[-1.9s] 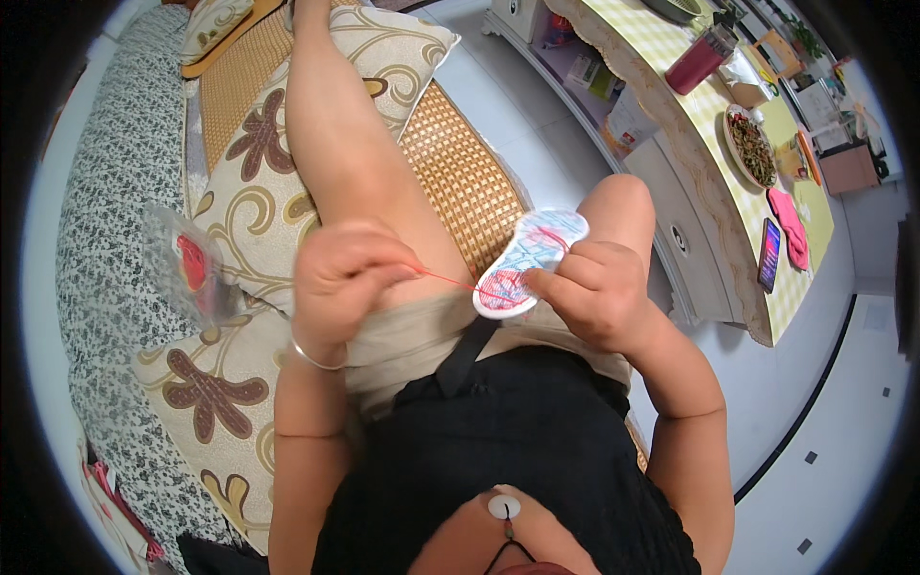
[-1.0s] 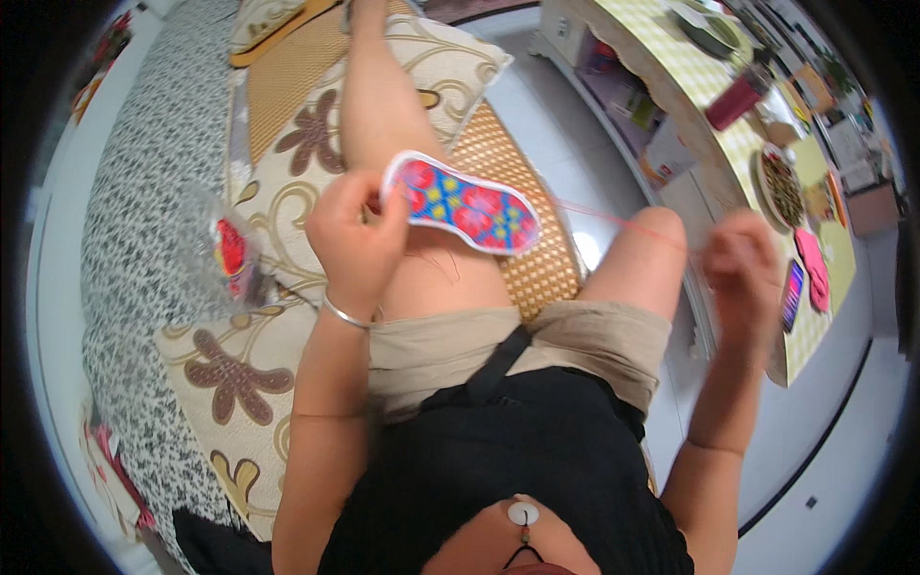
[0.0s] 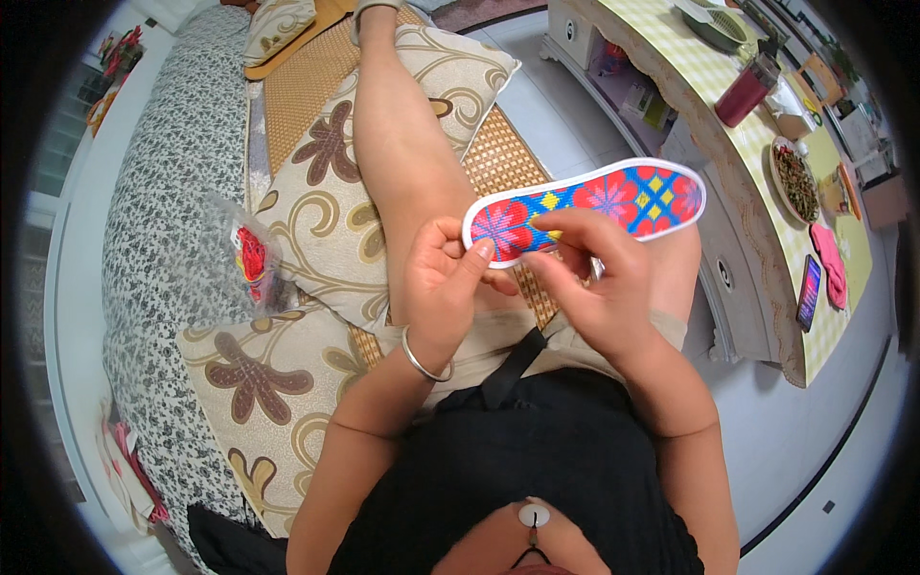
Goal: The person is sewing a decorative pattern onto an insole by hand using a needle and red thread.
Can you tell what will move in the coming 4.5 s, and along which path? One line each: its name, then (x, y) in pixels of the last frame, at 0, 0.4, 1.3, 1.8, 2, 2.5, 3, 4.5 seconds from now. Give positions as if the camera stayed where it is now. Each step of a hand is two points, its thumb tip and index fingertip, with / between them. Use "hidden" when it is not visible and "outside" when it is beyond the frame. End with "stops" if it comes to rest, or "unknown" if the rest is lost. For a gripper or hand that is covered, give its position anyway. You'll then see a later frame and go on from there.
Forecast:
embroidered floral insole: (586, 206) (541, 178) (409, 158) (408, 162) stops
sewing needle with red thread: (529, 247) (474, 274) (517, 302) (499, 282) stops
left hand: (486, 242)/(479, 232) (471, 258)/(486, 242) (460, 257)/(463, 255) (467, 267)/(466, 261) (469, 268)/(468, 261) (469, 269)/(468, 264) stops
right hand: (542, 255)/(548, 231) (484, 286)/(494, 282) (520, 311)/(520, 296) (516, 294)/(516, 283) (511, 298)/(510, 286) (515, 297)/(514, 288) (519, 301)/(515, 292) (512, 294)/(527, 304)

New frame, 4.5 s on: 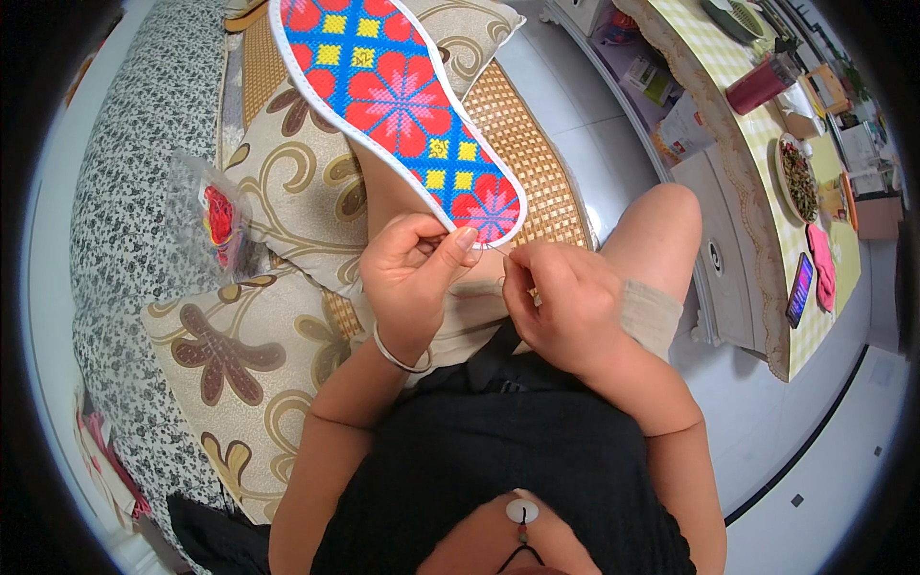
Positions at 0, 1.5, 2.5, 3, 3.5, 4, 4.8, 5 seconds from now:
embroidered floral insole: (404, 111) (324, 82) (430, 67) (436, 79) (375, 116) (368, 121) (471, 90) (473, 89)
sewing needle with red thread: (496, 250) (728, 230) (490, 231) (493, 248) (451, 238) (425, 245) hidden hidden
left hand: (466, 233)/(459, 232) (358, 163)/(368, 160) (462, 193)/(458, 194) (464, 202)/(463, 198) (402, 202)/(415, 222) (407, 210)/(415, 228) (465, 211)/(465, 210) (468, 213)/(467, 212)
right hand: (515, 266)/(533, 278) (752, 226)/(757, 233) (501, 232)/(485, 211) (502, 240)/(494, 226) (471, 250)/(466, 232) (455, 257)/(447, 243) (497, 235)/(487, 224) (498, 237)/(489, 222)

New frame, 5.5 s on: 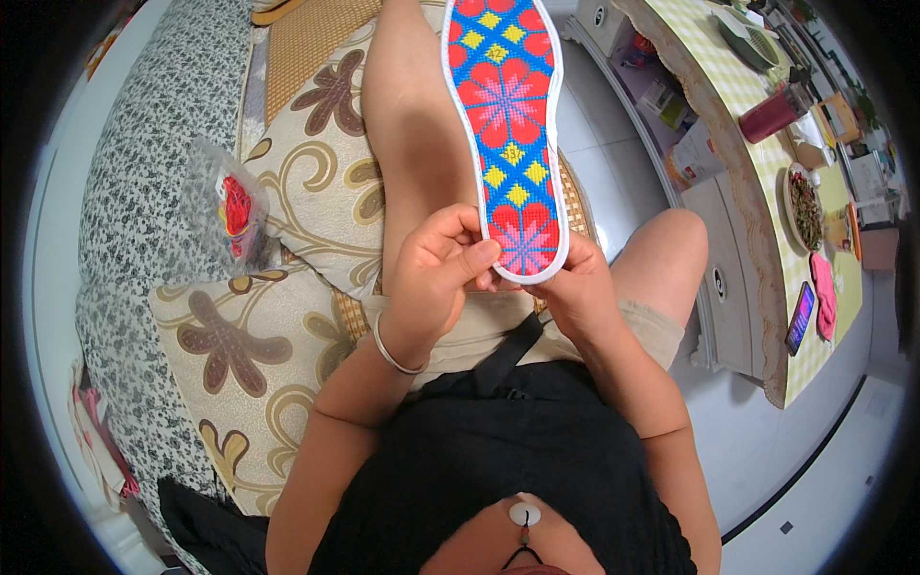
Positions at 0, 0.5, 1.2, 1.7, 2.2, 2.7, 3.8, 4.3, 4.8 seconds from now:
embroidered floral insole: (507, 118) (415, 149) (432, 145) (503, 123) (471, 107) (413, 73) (420, 86) (407, 85) (412, 99)
sewing needle with red thread: hidden (471, 281) (478, 272) (488, 259) (498, 247) (824, 233) (500, 244) (500, 247) (492, 244)
left hand: (491, 240)/(495, 233) (452, 250)/(455, 261) (462, 228)/(468, 245) (501, 246)/(499, 245) (490, 242)/(486, 236) (404, 187)/(394, 188) (466, 226)/(459, 225) (470, 235)/(460, 231) (470, 238)/(458, 233)
right hand: (519, 263)/(511, 248) (490, 283)/(496, 283) (496, 274)/(500, 272) (525, 264)/(516, 244) (559, 248)/(567, 227) (851, 251)/(856, 233) (525, 264)/(529, 241) (530, 264)/(528, 246) (520, 265)/(523, 253)

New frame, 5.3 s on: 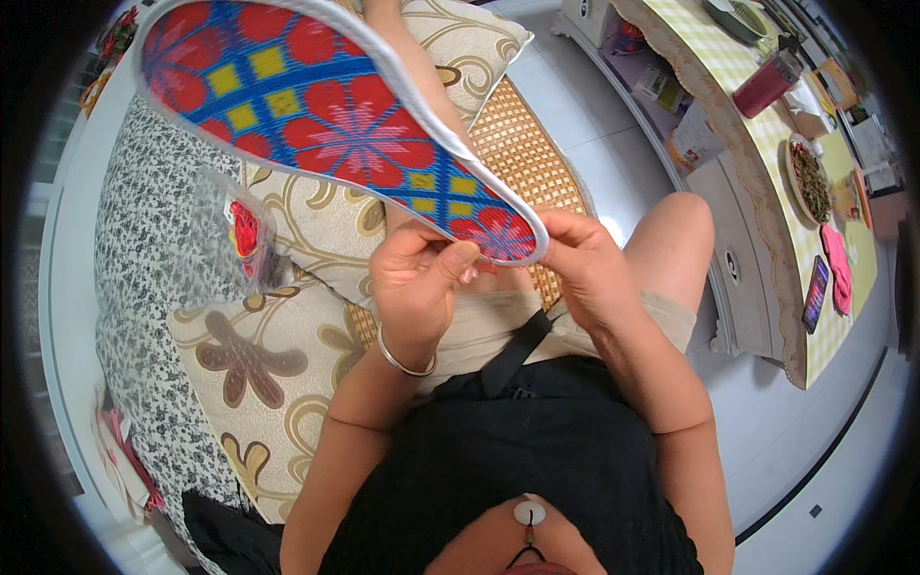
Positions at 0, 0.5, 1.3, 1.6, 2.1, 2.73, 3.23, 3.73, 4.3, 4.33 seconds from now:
embroidered floral insole: (352, 141) (314, 124) (501, 99) (508, 100) (354, 163) (357, 164) (448, 115) (508, 117) (476, 119) (468, 118)
sewing needle with red thread: (612, 209) (691, 191) (592, 213) (557, 225) (465, 257) hidden hidden hidden hidden hidden
left hand: (467, 244)/(465, 228) (359, 209)/(362, 207) (472, 218)/(481, 213) (479, 225)/(489, 217) (417, 222)/(439, 240) (424, 228)/(435, 241) (462, 224)/(473, 226) (491, 231)/(494, 228) (477, 229)/(491, 231) (473, 227)/(488, 232)
right hand: (523, 237)/(515, 229) (715, 176)/(718, 171) (608, 205)/(603, 197) (538, 232)/(533, 226) (490, 264)/(490, 251) unknown

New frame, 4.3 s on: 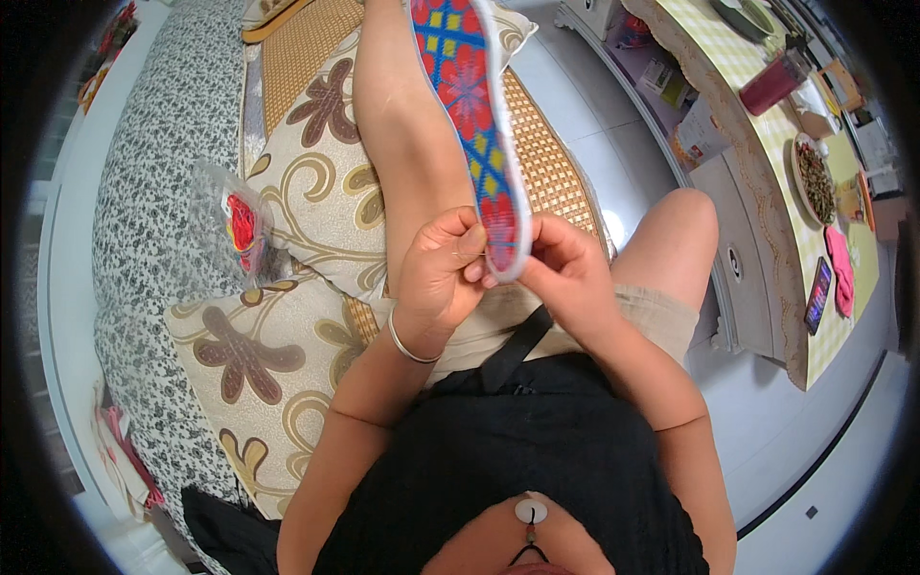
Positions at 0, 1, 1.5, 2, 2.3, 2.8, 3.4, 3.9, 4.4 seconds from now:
embroidered floral insole: (470, 109) (409, 139) (453, 110) (511, 115) (507, 107) (464, 102) (379, 80) (335, 88) (419, 86)
sewing needle with red thread: hidden (489, 269) (491, 253) (491, 247) (491, 244) (492, 239) (794, 195) (854, 245) (505, 239)
left hand: (475, 222)/(490, 227) (446, 228)/(448, 252) (453, 220)/(471, 237) (495, 240)/(499, 242) (489, 242)/(496, 242) (477, 229)/(480, 228) (400, 183)/(393, 190) (385, 164)/(386, 164) (471, 218)/(467, 217)
right hand: (504, 260)/(504, 254) (506, 270)/(520, 271) (515, 254)/(521, 254) (540, 240)/(509, 222) (542, 244)/(506, 227) (554, 215)/(555, 200) (845, 204)/(848, 186) (864, 244)/(865, 227) (529, 252)/(533, 237)

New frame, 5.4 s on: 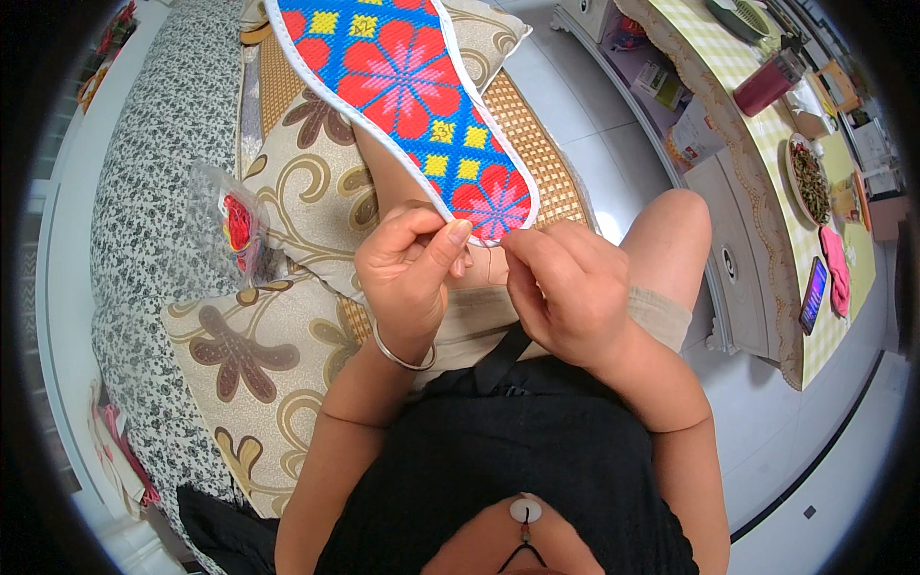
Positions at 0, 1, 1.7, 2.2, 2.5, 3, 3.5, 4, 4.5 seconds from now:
embroidered floral insole: (404, 89) (393, 95) (390, 106) (377, 116) (345, 126) (473, 124) (195, 173) (339, 152) (343, 163)
sewing needle with red thread: (492, 243) (491, 248) (491, 247) (495, 250) (544, 221) (561, 162) (818, 278) (448, 241) (424, 259)
left hand: (461, 229)/(455, 226) (457, 233)/(458, 228) (473, 241)/(463, 242) (474, 242)/(469, 239) (454, 237)/(447, 220) (504, 263)/(510, 256) (233, 197)/(240, 200) (386, 209)/(393, 234) (391, 224)/(401, 246)
right hand: (516, 264)/(517, 240) (525, 259)/(521, 249) (509, 274)/(518, 268) (517, 263)/(519, 254) (553, 227)/(553, 216) (591, 167)/(581, 170) (823, 251)/(824, 255) (480, 245)/(475, 235) (454, 258)/(449, 247)

